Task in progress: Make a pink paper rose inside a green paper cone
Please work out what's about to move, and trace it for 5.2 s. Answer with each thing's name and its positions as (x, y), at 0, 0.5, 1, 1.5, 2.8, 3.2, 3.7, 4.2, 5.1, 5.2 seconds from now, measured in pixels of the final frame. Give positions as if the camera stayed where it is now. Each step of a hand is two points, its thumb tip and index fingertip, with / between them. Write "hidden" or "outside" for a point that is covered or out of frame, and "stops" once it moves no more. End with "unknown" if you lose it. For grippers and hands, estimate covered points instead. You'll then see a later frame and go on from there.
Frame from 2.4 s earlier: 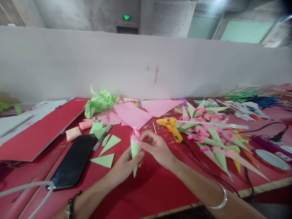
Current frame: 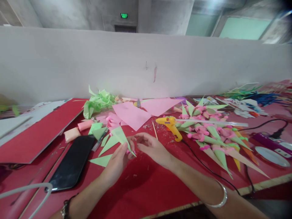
green paper cone with pink rose: (119, 132) (127, 133) (128, 133) (130, 134) (134, 138) (140, 144) (139, 142) (138, 143) stops
left hand: (129, 141)/(132, 151) (130, 144)/(133, 155) (132, 144)/(133, 155) (132, 145)/(136, 154) (140, 148)/(138, 159) (146, 157)/(142, 166) (144, 153)/(139, 163) (145, 155)/(139, 165) (144, 156)/(143, 160) (144, 156)/(143, 160)
right hand: (136, 145)/(134, 138) (133, 152)/(130, 153) (142, 136)/(139, 136) (144, 135)/(142, 134) (144, 135)/(144, 132) (144, 136)/(144, 134) (145, 136)/(142, 134) (144, 135)/(144, 129) (140, 140)/(141, 134) (140, 140)/(140, 133)

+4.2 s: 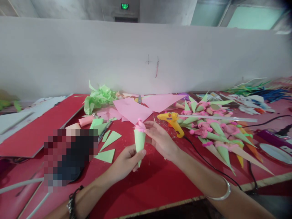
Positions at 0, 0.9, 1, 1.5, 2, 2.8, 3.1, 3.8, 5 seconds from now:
green paper cone with pink rose: (140, 139) (138, 141) (138, 141) (117, 133) (121, 137) (120, 132) (122, 132) (124, 129) (129, 132)
small pink clay lump: hidden hidden hidden (131, 145) (134, 141) (139, 136) (137, 137) (138, 140) (141, 143)
left hand: (146, 151)/(140, 161) (146, 152)/(144, 155) (146, 152)/(144, 155) (131, 142)/(135, 145) (137, 148)/(138, 153) (136, 139)/(139, 146) (138, 139)/(142, 149) (138, 139)/(137, 154) (143, 142)/(139, 159)
right hand: (145, 130)/(145, 124) (142, 136)/(142, 130) (141, 136)/(142, 128) (140, 141)/(135, 135) (136, 151)/(132, 147) (142, 134)/(141, 134) (140, 138)/(136, 136) (140, 141)/(136, 142) (146, 130)/(146, 130)

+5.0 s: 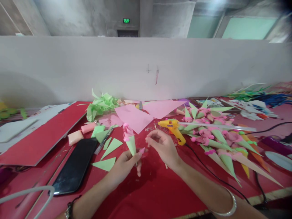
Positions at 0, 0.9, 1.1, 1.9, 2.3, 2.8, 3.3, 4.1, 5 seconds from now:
green paper cone with pink rose: (130, 141) (135, 143) (137, 144) (140, 147) (141, 148) (129, 139) (127, 137) (127, 137) (132, 145)
small pink clay lump: (142, 151) (146, 155) (147, 157) (150, 161) (151, 164) (142, 149) (138, 148) (137, 149) (144, 162)
left hand: (144, 151)/(140, 168) (147, 153)/(144, 174) (149, 155)/(145, 175) (151, 159)/(146, 180) (152, 163)/(148, 185) (142, 150)/(141, 170) (140, 148)/(136, 168) (139, 148)/(146, 151) (148, 161)/(148, 173)
right hand: (147, 138)/(148, 138) (148, 137)/(147, 133) (148, 139)/(146, 136) (144, 144)/(144, 138) (142, 145)/(139, 134) (144, 143)/(140, 136) (142, 150)/(137, 150) (147, 138)/(148, 138) (146, 138)/(148, 143)

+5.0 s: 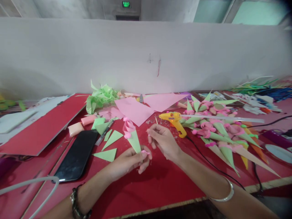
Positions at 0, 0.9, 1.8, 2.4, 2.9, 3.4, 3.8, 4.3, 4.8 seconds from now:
green paper cone with pink rose: (132, 136) (137, 138) (140, 140) (140, 142) (142, 142) (142, 143) (134, 135) (123, 131) (120, 130)
small pink clay lump: (145, 153) (148, 155) (150, 156) (150, 157) (151, 159) (151, 160) (146, 149) (138, 142) (139, 141)
left hand: (148, 151)/(149, 163) (151, 152)/(152, 163) (154, 155)/(153, 168) (154, 159)/(154, 167) (155, 161)/(155, 171) (155, 161)/(146, 179) (148, 149)/(143, 167) (140, 140)/(135, 158) (140, 139)/(138, 149)
right hand: (147, 130)/(148, 135) (147, 131)/(146, 129) (144, 137)/(142, 137) (144, 135)/(143, 132) (146, 131)/(139, 133) (142, 137)/(137, 134) (143, 135)/(136, 134) (142, 142)/(136, 141) (142, 142)/(136, 140)

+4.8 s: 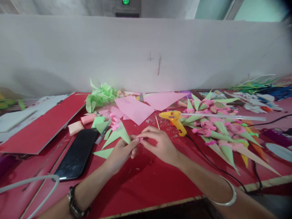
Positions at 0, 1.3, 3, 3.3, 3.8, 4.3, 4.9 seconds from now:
green paper cone with pink rose: (120, 129) (122, 130) (146, 137) (143, 139) (134, 135) (129, 132) (138, 159)
small pink clay lump: (139, 139) hidden hidden hidden (139, 154) (135, 150) (128, 195)
left hand: (139, 138)/(138, 148) (142, 140)/(139, 147) (149, 154)/(148, 164) (151, 151)/(144, 161) (143, 147)/(139, 157) (139, 142)/(137, 153) (134, 187)/(129, 199)
right hand: (142, 140)/(136, 138) (145, 133)/(146, 134) (153, 124)/(153, 134) (147, 129)/(149, 136) (147, 129)/(143, 126) (147, 129)/(147, 133) (158, 160)/(133, 142)

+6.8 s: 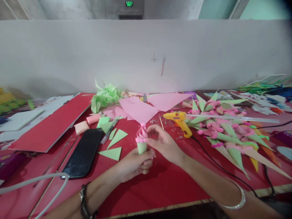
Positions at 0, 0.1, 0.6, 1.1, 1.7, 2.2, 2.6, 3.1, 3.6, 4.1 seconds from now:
green paper cone with pink rose: (142, 141) (141, 140) (143, 142) (144, 143) (132, 133) (131, 133) (128, 132) (129, 131) (133, 133) (138, 135)
small pink clay lump: hidden hidden hidden hidden hidden hidden (142, 138) (142, 138) (146, 143) (149, 148)
left hand: (156, 152)/(150, 157) (155, 151)/(149, 157) (156, 154)/(150, 160) (158, 155)/(153, 161) (142, 136)/(142, 148) (145, 139)/(142, 147) (141, 136)/(143, 142) (142, 136)/(142, 143) (145, 140)/(145, 148) (149, 144)/(148, 151)
right hand: (146, 139)/(147, 134) (146, 139)/(146, 134) (143, 141)/(140, 136) (142, 143)/(141, 140) (144, 144)/(142, 144) (147, 143)/(143, 144) (158, 125)/(155, 128) (155, 126)/(156, 136) (155, 126)/(150, 133) (152, 131)/(149, 128)

